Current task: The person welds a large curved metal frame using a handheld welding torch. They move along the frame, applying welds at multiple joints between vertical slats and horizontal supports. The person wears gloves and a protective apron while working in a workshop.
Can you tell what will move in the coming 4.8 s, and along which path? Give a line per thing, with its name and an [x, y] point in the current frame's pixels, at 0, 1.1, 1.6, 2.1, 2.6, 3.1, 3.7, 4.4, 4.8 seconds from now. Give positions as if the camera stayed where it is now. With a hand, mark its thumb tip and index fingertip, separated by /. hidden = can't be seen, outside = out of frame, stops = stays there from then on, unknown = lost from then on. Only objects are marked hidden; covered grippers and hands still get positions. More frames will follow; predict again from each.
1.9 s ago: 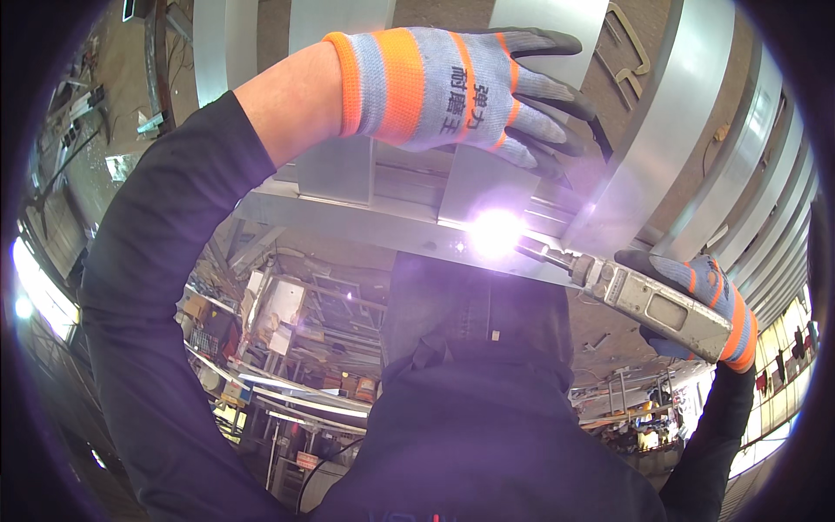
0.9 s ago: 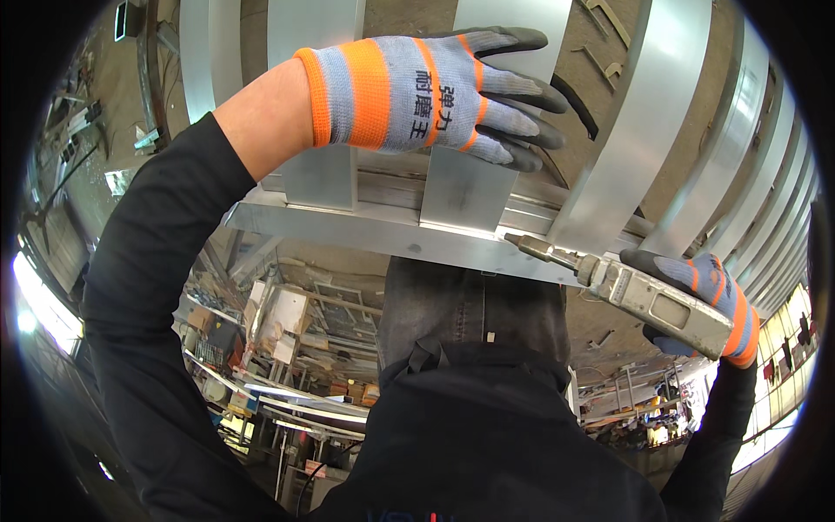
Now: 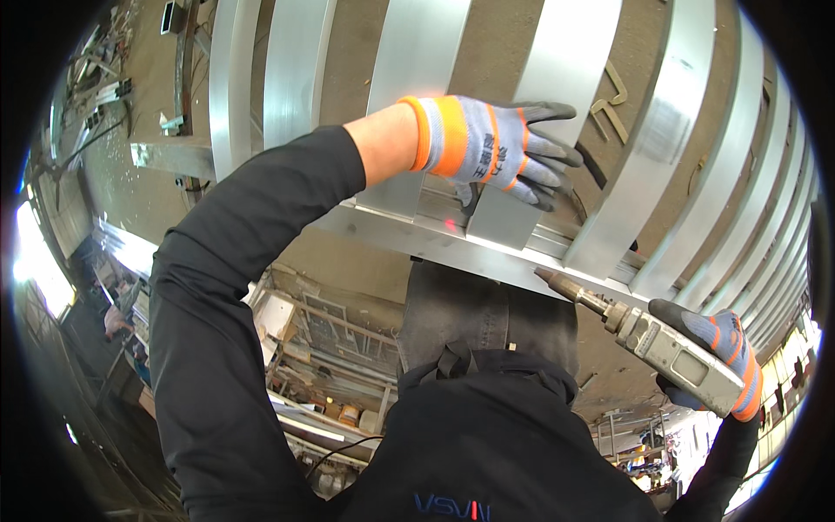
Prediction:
handheld metal welding torch: [665, 350] [651, 332] [693, 323] [738, 289] [680, 287] [686, 289] [692, 288] [690, 295] [699, 315]
left hand: [497, 176]/[540, 184] [500, 210]/[566, 163] [518, 165]/[516, 153] [525, 163]/[524, 143] [538, 171]/[533, 154] [552, 162]/[538, 154] [554, 170]/[531, 150] [537, 204]/[560, 201] [543, 210]/[551, 204]
right hand: [667, 379]/[661, 314] [646, 352]/[635, 297] [676, 337]/[670, 291] [701, 291]/[699, 267] [659, 300]/[652, 286] [665, 307]/[656, 295] [686, 307]/[671, 301] [667, 314]/[661, 302] [679, 340]/[674, 317]

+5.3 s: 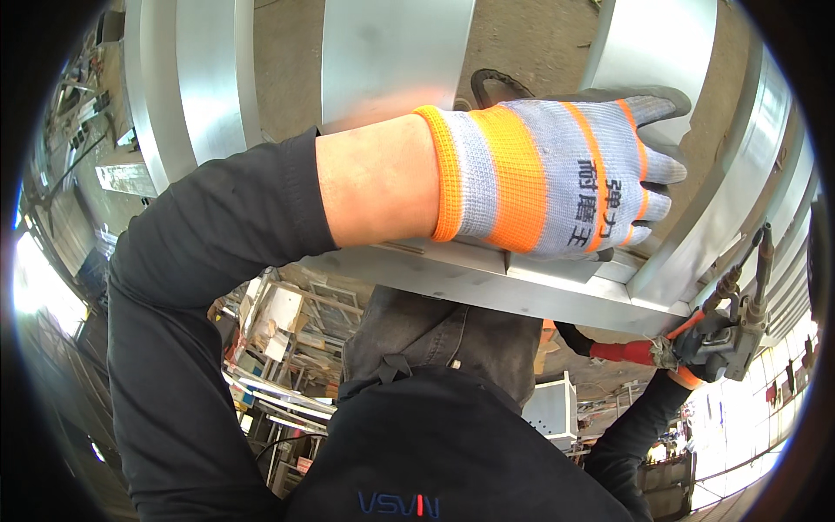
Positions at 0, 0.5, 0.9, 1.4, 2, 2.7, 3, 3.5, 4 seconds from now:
handheld metal welding torch: [744, 326] [742, 327] [738, 323] [736, 314] [737, 309] [740, 314] [734, 311] [734, 304] hidden
left hand: [619, 225]/[635, 211] [624, 226]/[646, 212] [617, 218]/[616, 211] [624, 231]/[613, 226] [607, 216]/[600, 202] [628, 244]/[627, 228] [610, 222]/[605, 209] [606, 211]/[610, 187] [619, 215]/[642, 174]
right hand: [719, 363]/[723, 323] [724, 350]/[729, 331] [723, 349]/[723, 325] [722, 341]/[721, 313] [721, 343]/[719, 309] [720, 333]/[717, 312] [719, 342]/[716, 306] [722, 334]/[719, 303] [752, 433]/[762, 397]

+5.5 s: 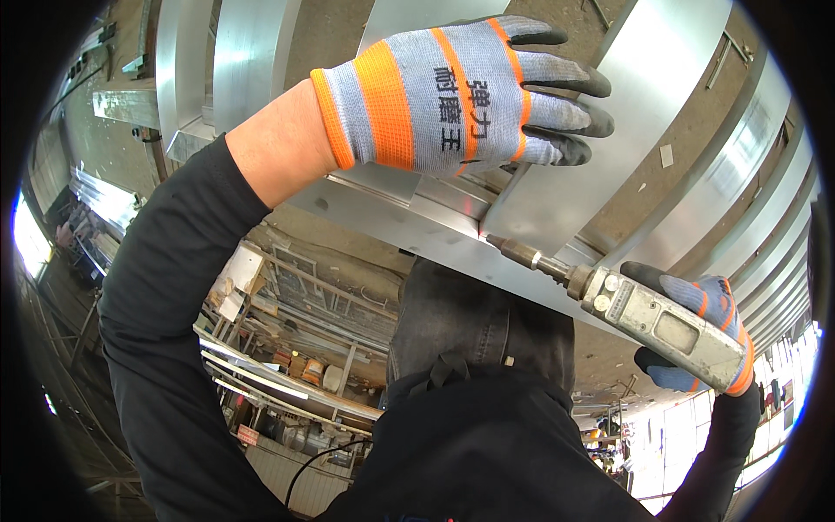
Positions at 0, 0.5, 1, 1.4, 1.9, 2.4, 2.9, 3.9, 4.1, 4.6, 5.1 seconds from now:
handheld metal welding torch: [650, 317] [648, 316] [648, 318] [648, 318] [651, 319] [656, 323] [661, 327] [668, 332] [668, 335] [669, 339] [699, 366]
left hand: [521, 168]/[581, 157] [522, 172]/[582, 161] [526, 155]/[599, 153] [516, 128]/[595, 166] [505, 119]/[582, 154] [520, 109]/[595, 151] [521, 103]/[608, 158] [514, 132]/[577, 150] [519, 134]/[578, 151] [516, 131]/[577, 149] [532, 167]/[612, 174]
right hand: [649, 356]/[633, 279] [644, 349]/[629, 277] [647, 333]/[628, 280] [649, 335]/[627, 281] [654, 334]/[631, 283] [648, 360]/[633, 287] [654, 353]/[639, 286] [665, 357]/[651, 303] [671, 356]/[651, 302] [669, 365]/[655, 304] [687, 370]/[698, 340]

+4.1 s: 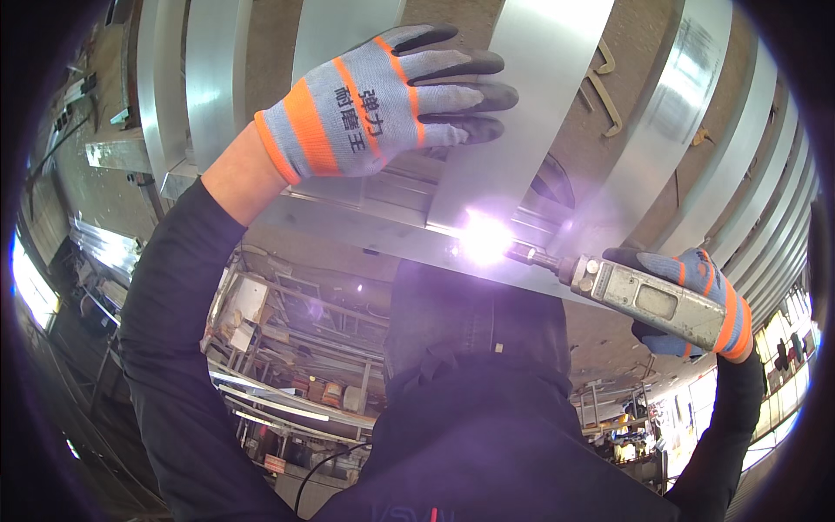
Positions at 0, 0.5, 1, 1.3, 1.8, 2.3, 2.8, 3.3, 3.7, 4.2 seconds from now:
handheld metal welding torch: [639, 294] [644, 299] [691, 325] [717, 298] [696, 293] [704, 293] [701, 290] [763, 430] [738, 335] [678, 289]
left hand: [435, 126]/[494, 128] [433, 124]/[494, 127] [450, 152]/[526, 141] [565, 232]/[610, 243] [575, 229]/[608, 232] [550, 225]/[600, 236] [581, 211]/[615, 213] [584, 208]/[613, 209] [570, 210]/[598, 208] [583, 216]/[612, 208]
right hand: [645, 315]/[616, 264] [648, 326]/[623, 266] [679, 331]/[684, 297] [695, 332]/[689, 293] [681, 324]/[678, 288] [683, 326]/[683, 292] [683, 308]/[681, 295] [716, 406]/[721, 388] [734, 350]/[737, 310] [688, 327]/[668, 269]

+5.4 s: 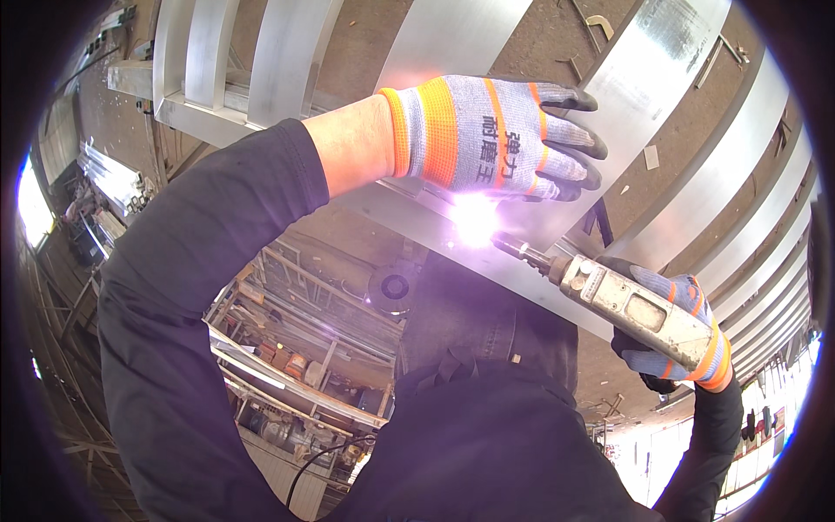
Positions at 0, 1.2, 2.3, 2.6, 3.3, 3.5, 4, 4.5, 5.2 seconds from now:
handheld metal welding torch: [622, 300] [624, 305] [635, 314] [639, 317] [646, 325] [648, 328] [667, 349] [709, 354] [711, 348]
left hand: [529, 194]/[560, 190] [527, 191]/[543, 188] [528, 194]/[556, 189] [522, 192]/[553, 191] [513, 187]/[553, 190] [500, 187]/[543, 190] [498, 177]/[549, 184] [620, 246]/[637, 261] [597, 249]/[639, 270]
right hand: [620, 354]/[610, 278] [631, 347]/[616, 276] [640, 354]/[625, 286] [643, 356]/[630, 289] [647, 366]/[639, 301] [649, 366]/[642, 305] [664, 383]/[666, 327] [682, 365]/[684, 349] [689, 329]/[694, 318]

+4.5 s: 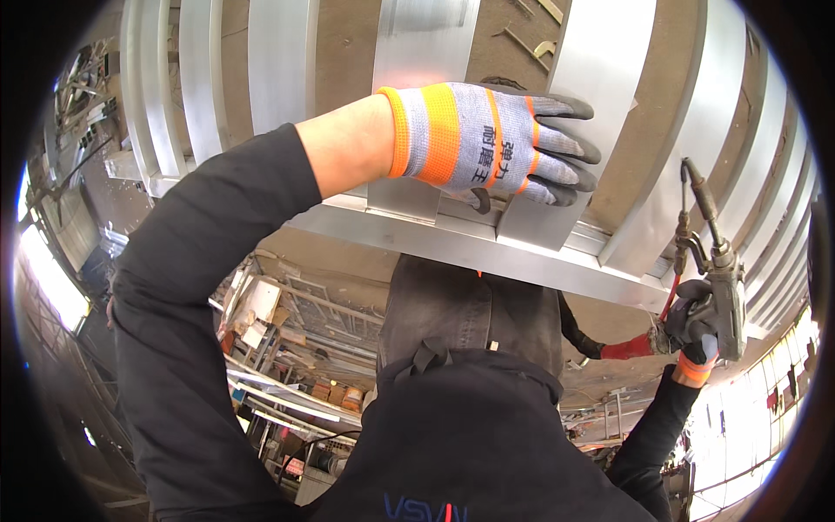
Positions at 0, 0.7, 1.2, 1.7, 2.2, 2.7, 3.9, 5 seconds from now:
handheld metal welding torch: [723, 281] [730, 275] [734, 276] [738, 282] [734, 298] [733, 302] [719, 268] [716, 263]
left hand: [518, 176]/[556, 188] [512, 192]/[571, 198] [527, 199]/[583, 205] [543, 192]/[574, 199] [554, 204]/[577, 208] [565, 210]/[577, 209] [574, 153]/[537, 101] [574, 191]/[564, 183]
right hand: [692, 303]/[691, 284] [697, 260]/[700, 245] [713, 251]/[716, 235] [710, 264]/[716, 249] [715, 273]/[722, 259] [708, 280]/[715, 264] [694, 262]/[700, 241] [680, 264]/[683, 249]

